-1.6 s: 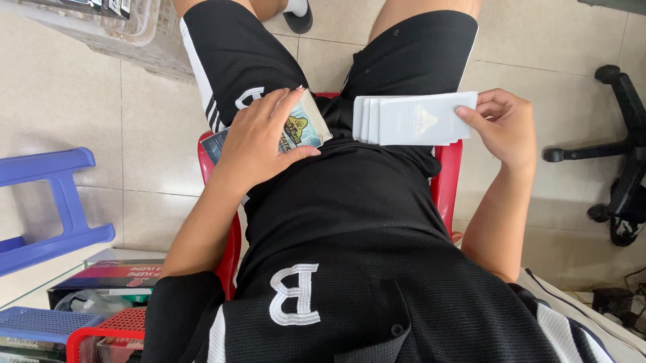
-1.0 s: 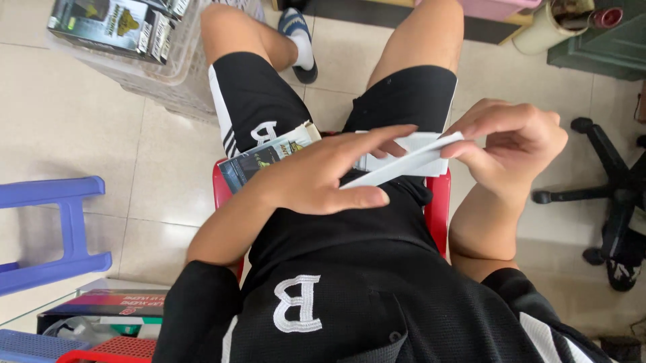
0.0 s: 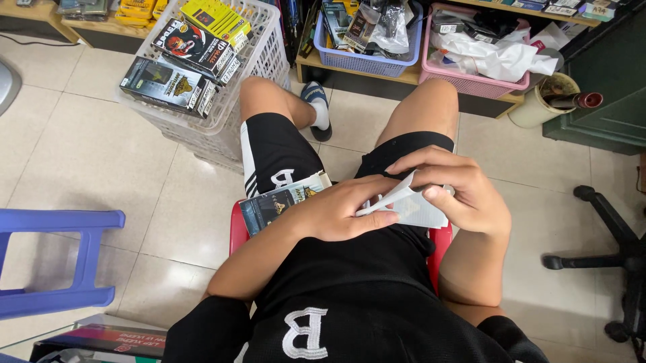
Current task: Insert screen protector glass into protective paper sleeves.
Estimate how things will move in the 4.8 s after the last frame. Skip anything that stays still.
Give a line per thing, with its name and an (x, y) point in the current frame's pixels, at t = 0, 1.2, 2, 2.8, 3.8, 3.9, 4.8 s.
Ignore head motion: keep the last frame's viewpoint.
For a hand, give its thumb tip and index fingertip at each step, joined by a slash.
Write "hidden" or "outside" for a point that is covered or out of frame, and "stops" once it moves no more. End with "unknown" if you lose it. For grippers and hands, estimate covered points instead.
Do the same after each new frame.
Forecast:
white paper sleeve: (390, 197) (373, 176) (354, 153) (303, 126) (340, 149) (343, 149) (383, 176)
black screen protector glass: hidden (453, 162) (377, 170) (338, 137) (370, 167) (373, 171) (406, 181)
left hand: (393, 218)/(404, 186) (371, 198)/(380, 176) (356, 177)/(395, 176) (303, 123)/(362, 110) (342, 147)/(386, 165) (347, 150)/(392, 169) (388, 182)/(397, 169)
right hand: (419, 193)/(411, 186) (510, 144)/(507, 142) (421, 165)/(420, 133) (333, 253)/(315, 202) (416, 192)/(360, 133) (426, 182)/(370, 125) (426, 164)/(436, 151)

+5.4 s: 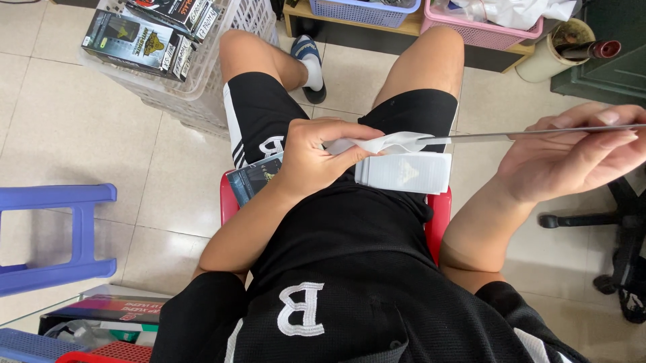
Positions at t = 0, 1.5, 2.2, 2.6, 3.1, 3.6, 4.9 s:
screen protector box: (260, 178) (260, 178) (280, 173) (278, 173) (290, 166) (295, 169) (295, 168)
white paper sleeve: (378, 144) (358, 139) (367, 139) (342, 150) (376, 181) (359, 183) hidden
black screen protector glass: (530, 134) (387, 132) hidden hidden hidden hidden hidden
left hand: (373, 148)/(377, 134) (367, 140)/(365, 127) (319, 180)/(315, 141) (303, 199)/(298, 145) (314, 192)/(305, 146) (320, 201)/(320, 149) (321, 196)/(316, 132)
right hand: (625, 137)/(630, 116) (410, 145)/(404, 128) (387, 138)/(400, 133) (368, 153)/(384, 150) (406, 181)/(428, 176) (366, 211)/(386, 150) (439, 169)/(452, 149)

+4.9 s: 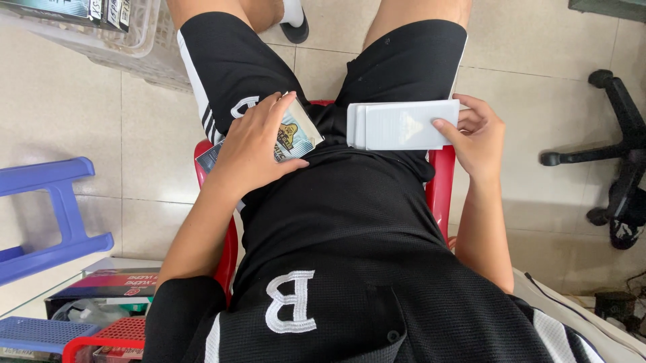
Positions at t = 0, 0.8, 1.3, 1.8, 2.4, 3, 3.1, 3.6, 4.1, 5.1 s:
screen protector box: (268, 139) (216, 177) stops
white paper sleeve: (412, 125) (391, 167) (367, 151) (359, 166) (359, 114) (319, 65) (292, 30) (194, 1) outside (339, 90)
black screen protector glass: hidden hidden hidden hidden (415, 169) (344, 120) (327, 108) (272, 76) (299, 82) (367, 114)
left hand: (305, 165)/(291, 91) (385, 203)/(431, 119) (370, 182)/(397, 121) (364, 190)/(389, 131) (342, 135)/(382, 106) (309, 109)/(385, 110) (274, 81)/(366, 77) (199, 48)/(300, 18) (234, 52)/(307, 39) (328, 109)/(384, 119)
right hand: (438, 121)/(454, 97) (422, 139)/(453, 126) (399, 122)/(431, 105) (400, 144)/(411, 124) (489, 122)/(483, 112) (410, 129)/(399, 44) (385, 156)/(378, 51) (305, 219)/(269, 175) (321, 209)/(282, 138) (437, 106)/(411, 34)

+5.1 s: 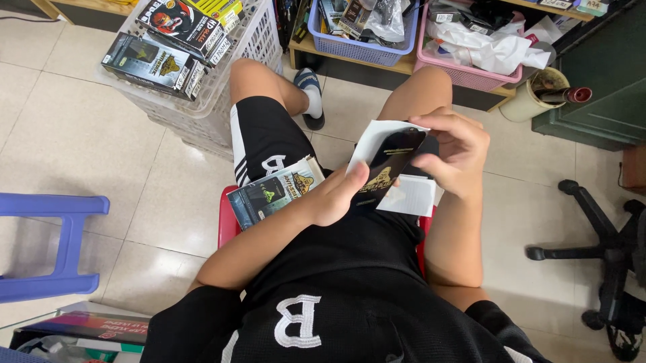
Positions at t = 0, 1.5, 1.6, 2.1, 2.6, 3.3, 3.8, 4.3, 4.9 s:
screen protector box: (276, 194) (276, 194) (276, 194) (276, 194) (276, 194) (289, 184) (285, 172) (302, 181) (305, 186)
white paper sleeve: (371, 146) (357, 161) (357, 161) (349, 151) (342, 150) (359, 155) (359, 161) (383, 192) (371, 196)
black screen protector glass: (386, 169) (432, 142) (427, 141) (393, 137) hidden hidden hidden hidden hidden
left hand: (359, 161)/(396, 179) (364, 163)/(363, 148) (365, 162)/(362, 149) (353, 149)/(351, 141) (351, 144)/(349, 131) (325, 209)/(312, 154) (322, 197)/(303, 139) (331, 215)/(312, 165) (332, 226)/(318, 166)
right hand: (437, 165)/(418, 121) (478, 139)/(509, 135) (473, 133)/(513, 132) (423, 146)/(431, 141) (374, 151)/(383, 142) (390, 148)/(396, 142) (389, 161)/(402, 151) (420, 182)/(441, 180) (408, 193)/(425, 177)

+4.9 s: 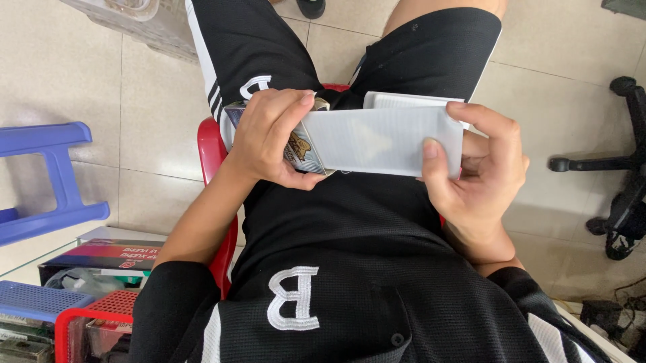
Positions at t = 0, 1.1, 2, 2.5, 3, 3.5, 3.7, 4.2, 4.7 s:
screen protector box: (288, 139) (287, 121) (262, 151) stops
white paper sleeve: (414, 101) (423, 118) (419, 150) (409, 150) (398, 141) (396, 135) (396, 135) (399, 130) (394, 137)
left hand: (331, 175)/(307, 99) (334, 147)/(315, 75) (376, 202)/(439, 125) (395, 198)/(437, 133) (392, 185)/(426, 125) (390, 176)/(423, 118) (390, 179)/(424, 122) (391, 176)/(421, 114) (387, 179)/(416, 122)
right hand: (433, 136)/(462, 116) (446, 119)/(471, 96) (481, 125)/(515, 111) (466, 166)/(504, 131) (441, 125)/(486, 118) (434, 151)/(458, 128) (457, 119)/(470, 113) (454, 116)/(474, 110) (448, 128)/(461, 118)

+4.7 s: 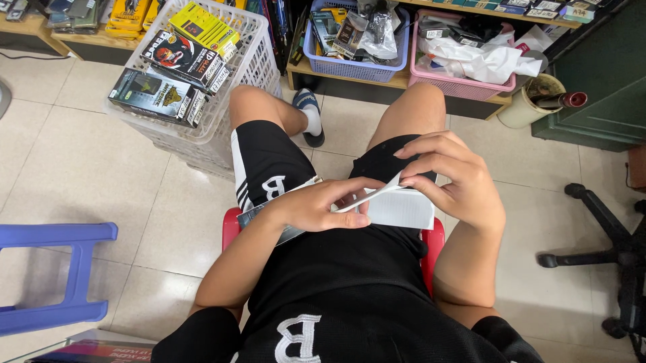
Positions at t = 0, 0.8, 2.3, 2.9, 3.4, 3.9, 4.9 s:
white paper sleeve: (369, 196) (373, 177) (315, 115) (367, 147) (360, 173) (349, 167) (352, 168)
black screen protector glass: hidden (379, 197) (341, 158) (371, 191) (382, 186) (481, 161) (443, 150)
left hand: (366, 223)/(385, 188) (357, 203)/(397, 188) (312, 145)/(345, 142) (352, 178)/(382, 199) (359, 174)/(366, 165) (359, 174)/(353, 157) (357, 173)/(356, 153)
right hand: (401, 183)/(407, 175) (411, 163)/(411, 162) (363, 220)/(326, 162) (447, 145)/(408, 109) (392, 175)/(394, 158) (554, 164)/(561, 147) (504, 153)/(533, 137)

